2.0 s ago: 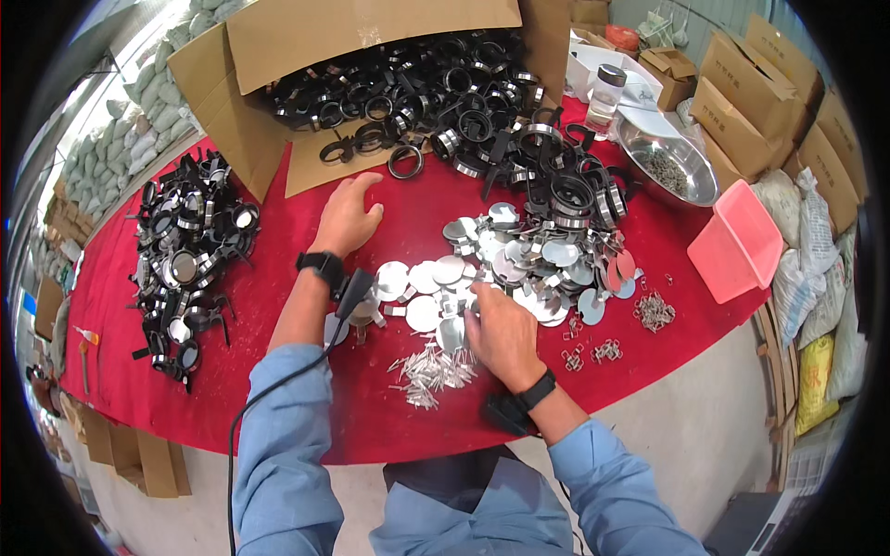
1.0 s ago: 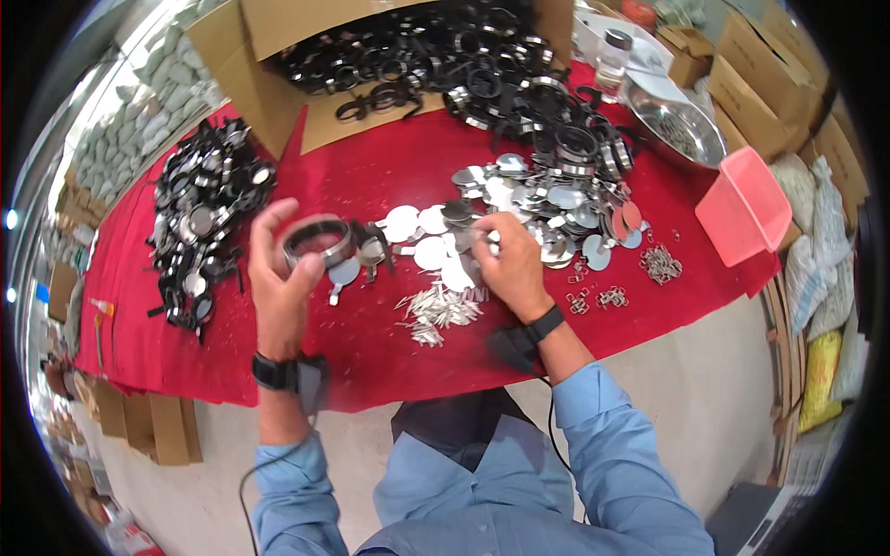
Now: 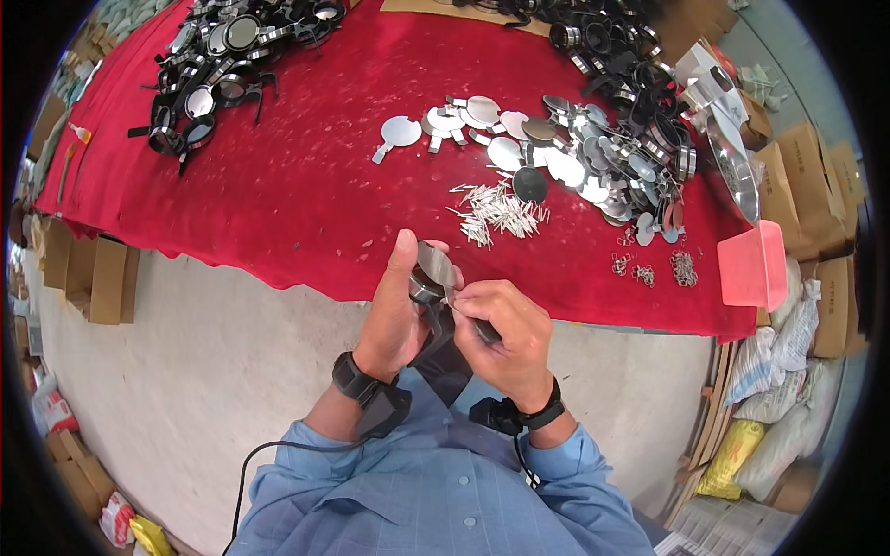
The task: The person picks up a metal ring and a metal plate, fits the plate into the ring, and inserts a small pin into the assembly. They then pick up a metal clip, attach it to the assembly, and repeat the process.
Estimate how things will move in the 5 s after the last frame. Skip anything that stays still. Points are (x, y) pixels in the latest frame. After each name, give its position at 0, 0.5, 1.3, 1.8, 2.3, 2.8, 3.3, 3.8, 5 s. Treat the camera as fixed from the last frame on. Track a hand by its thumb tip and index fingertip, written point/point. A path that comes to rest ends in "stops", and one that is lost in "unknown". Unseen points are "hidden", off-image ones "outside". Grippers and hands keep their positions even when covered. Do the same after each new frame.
black and steel ring with handle: (426, 285) (437, 294) (477, 301) (498, 291) (471, 281) (455, 279) (451, 282) (463, 283) hidden
round metal plate with tab: (435, 267) (445, 278) (476, 298) (488, 288) (462, 271) (451, 269) (452, 269) (467, 271) hidden
small black hand tool: (485, 331) (487, 343) (527, 309) (537, 303) (640, 253) (632, 248) (578, 270) (549, 309) (504, 246)
left hand: (392, 230)/(445, 245) (409, 239)/(464, 259) (479, 299)/(489, 261) (469, 331)/(469, 267) (449, 312)/(456, 286) (422, 293)/(436, 272) (432, 288)/(442, 270) (450, 290)/(463, 271) unknown
right hand: (457, 316)/(465, 307) (462, 325)/(466, 318) (495, 302)/(497, 270) (517, 292)/(514, 268) (633, 241)/(634, 230) (619, 242)/(623, 233) (567, 261)/(569, 254) (500, 304)/(504, 295) (495, 245)/(504, 238)

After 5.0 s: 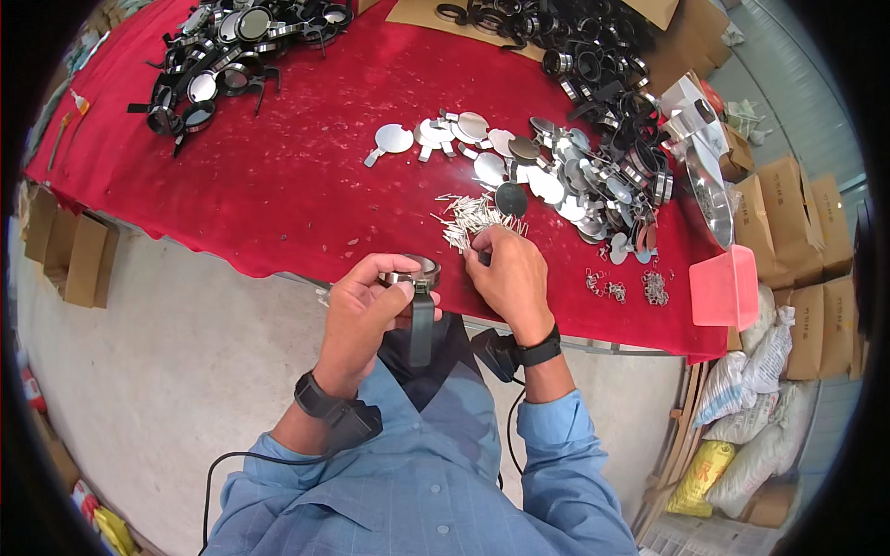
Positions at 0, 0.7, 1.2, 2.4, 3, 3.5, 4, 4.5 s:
black and steel ring with handle: hidden (416, 277) (429, 279) (411, 253) (380, 263) (387, 267) (413, 262) outside
round metal plate with tab: hidden (422, 266) (432, 264) (411, 251) (381, 262) (389, 266) (414, 259) hidden
small black hand tool: (483, 256) (503, 284) (471, 320) (485, 289) (425, 308) (457, 283) (484, 261) (506, 243)
small metal pin: hidden (483, 271) (446, 297) hidden hidden hidden hidden hidden
right hand: (474, 254)/(483, 248) (485, 280)/(491, 274) (448, 308)/(452, 286) (473, 291)/(466, 272) (394, 328)/(424, 303) (408, 329)/(430, 306) (429, 321)/(450, 294) (499, 250)/(501, 248)

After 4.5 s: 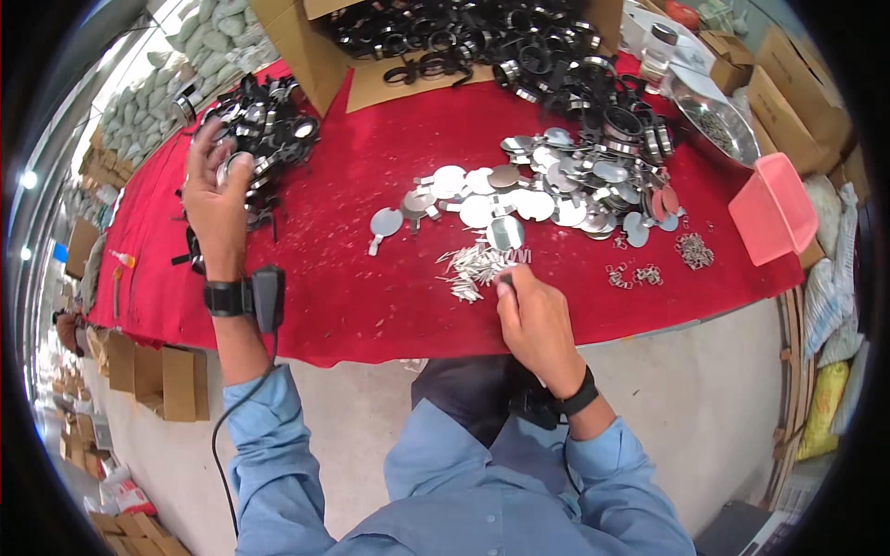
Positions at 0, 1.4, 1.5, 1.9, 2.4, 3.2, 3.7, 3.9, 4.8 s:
small black hand tool: (506, 282) hidden hidden hidden hidden (472, 245) stops
stack of black and steel rings: (622, 131) (626, 135) (619, 129) (577, 140) hidden hidden hidden hidden hidden
bunch of black rings with handles: hidden hidden hidden hidden (523, 51) (517, 67) (526, 74) (518, 80) (498, 110)
left hand: (244, 154)/(218, 124) (637, 130)/(619, 108) (615, 122)/(612, 103) (543, 123)/(537, 97) (486, 58)/(480, 45) (516, 47)/(483, 30) (507, 48)/(485, 43) (497, 56)/(493, 55) (420, 83)/(411, 75)
right hand: (501, 292)/(503, 288) (470, 241)/(485, 216) (467, 241)/(479, 228) (463, 237)/(471, 220) (463, 236)/(476, 227) (467, 246)/(477, 233) (466, 246)/(475, 230) (467, 249)/(477, 240) (465, 248)/(478, 241)

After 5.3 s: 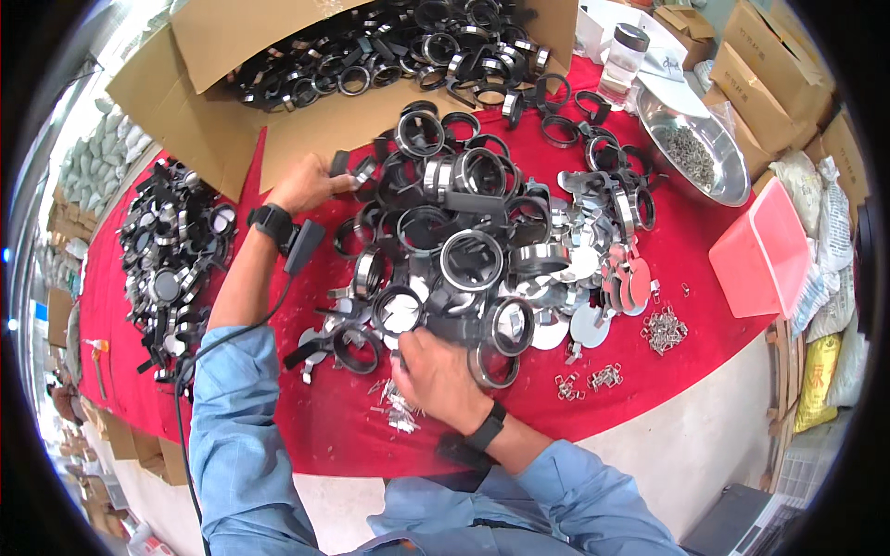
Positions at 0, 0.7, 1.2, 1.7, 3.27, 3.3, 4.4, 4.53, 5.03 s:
small black hand tool: (399, 360) (432, 369) (543, 386) (426, 459) hidden hidden hidden hidden hidden
black and steel ring with handle: (357, 171) (281, 382) (283, 412) (316, 433) (413, 539) (412, 538) hidden hidden hidden
round metal plate with tab: hidden (386, 357) (485, 381) (390, 440) hidden hidden hidden hidden hidden
left hand: (350, 186)/(341, 187) (248, 397)/(263, 375) (294, 437)/(288, 422) (320, 454)/(326, 435) (422, 552)/(408, 525) outside/(411, 526) (534, 514)/(535, 497) (549, 499)/(550, 480) (551, 427)/(550, 407)
right hand: (398, 361)/(408, 352) (415, 367)/(414, 357) (516, 383)/(515, 377) (399, 446)/(393, 442) (481, 496)/(462, 445) (485, 503)/(465, 450) (431, 451)/(440, 432) (340, 513)/(352, 499) outside

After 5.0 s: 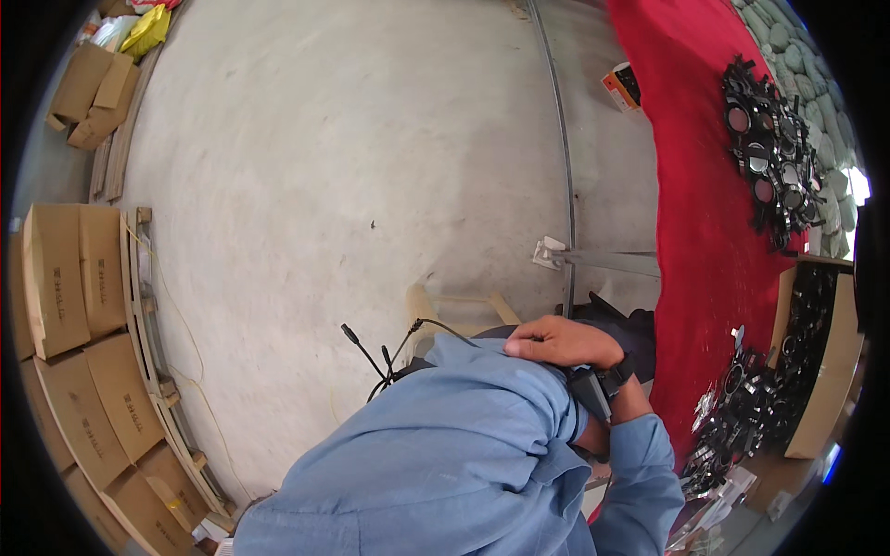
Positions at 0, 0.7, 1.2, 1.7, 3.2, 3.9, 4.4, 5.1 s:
small black hand tool: hidden (672, 299) (756, 468) (661, 461) (671, 474) (670, 452) (688, 454) (690, 447)
black and steel ring with handle: hidden hidden (644, 443) (668, 439) (710, 387) (710, 389) (707, 397) (699, 403)
round metal plate with tab: hidden hidden (645, 445) (669, 438) (712, 386) (713, 387) (710, 396) (701, 404)
small wire clip: hidden hidden hidden hidden (674, 450) (676, 432) (693, 430) hidden
left hand: (641, 467)/(643, 461) (660, 364)/(659, 360) (648, 442)/(643, 438) (662, 444)/(671, 431) (700, 392)/(706, 387) (701, 393)/(707, 388) (702, 401)/(707, 398) (699, 403)/(702, 402)
right hand: (504, 351)/(506, 350) (648, 301)/(639, 261) (755, 439)/(758, 419) (673, 448)/(674, 439) (677, 456)/(680, 455) (675, 441)/(681, 439) (693, 434)/(697, 432) (694, 429)/(699, 426)

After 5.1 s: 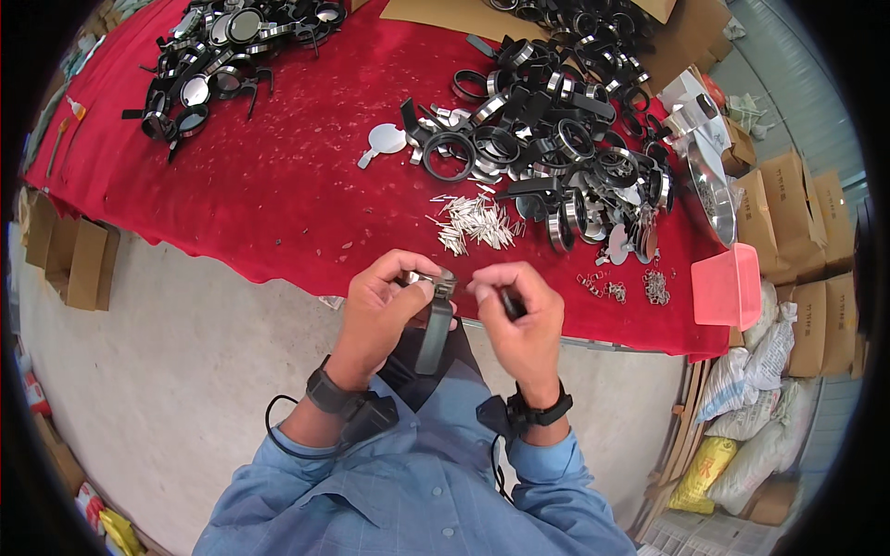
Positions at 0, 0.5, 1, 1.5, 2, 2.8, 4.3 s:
small black hand tool: (510, 302) (474, 256) (486, 259) (472, 304) (467, 308) (466, 273) (413, 289)
black and steel ring with handle: (428, 281) (396, 277) (398, 273) (412, 268) (417, 277) (403, 251) (366, 248)
round metal plate with tab: (434, 274) (401, 268) (403, 264) (415, 258) (422, 264) hidden (367, 247)
left hand: (424, 285)/(436, 268) (383, 280)/(396, 266) (392, 282)/(401, 264) (397, 286)/(403, 261) (406, 291)/(410, 268) (416, 273)/(409, 252) (415, 303)/(388, 279)
right hand: (481, 288)/(480, 278) (465, 256)/(475, 252) (475, 258)/(482, 256) (447, 293)/(447, 281) (438, 298)/(442, 280) (441, 264)/(442, 259) (387, 306)/(408, 285)

